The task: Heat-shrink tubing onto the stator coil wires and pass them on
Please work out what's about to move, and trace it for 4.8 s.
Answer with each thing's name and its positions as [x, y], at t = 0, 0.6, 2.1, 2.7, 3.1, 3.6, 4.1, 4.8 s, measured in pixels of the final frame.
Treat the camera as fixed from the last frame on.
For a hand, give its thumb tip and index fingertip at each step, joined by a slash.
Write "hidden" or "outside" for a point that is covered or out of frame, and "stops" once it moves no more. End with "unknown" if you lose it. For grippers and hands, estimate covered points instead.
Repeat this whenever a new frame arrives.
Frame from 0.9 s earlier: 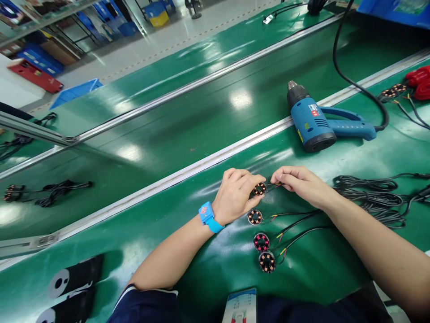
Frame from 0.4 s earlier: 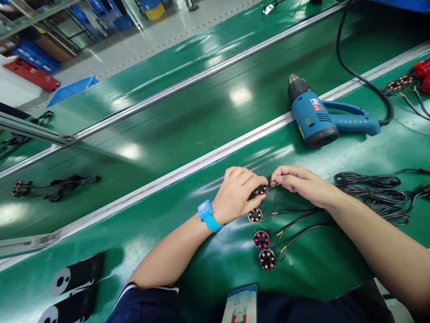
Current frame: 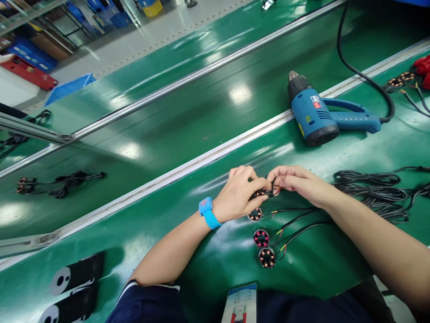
copper stator coil with black cable: [261, 192] [254, 192] [249, 205] [254, 207] [254, 207] [272, 192] [350, 142] [371, 130]
bunch of three stator coils with black cables: [261, 238] [261, 238] [261, 238] [261, 238] [261, 238] [267, 223] [344, 165] hidden
left hand: [268, 197]/[270, 190] [260, 203]/[256, 185] [257, 219]/[252, 206] [285, 278]/[263, 213] [262, 281]/[202, 214] [281, 245]/[282, 205] [366, 174]/[368, 128] [331, 124]/[336, 103]
right hand: [277, 183]/[268, 181] [269, 188]/[266, 175] [353, 218]/[346, 173] [367, 236]/[356, 182] [371, 233]/[363, 181] [400, 232]/[380, 197] outside [357, 165]/[341, 149]

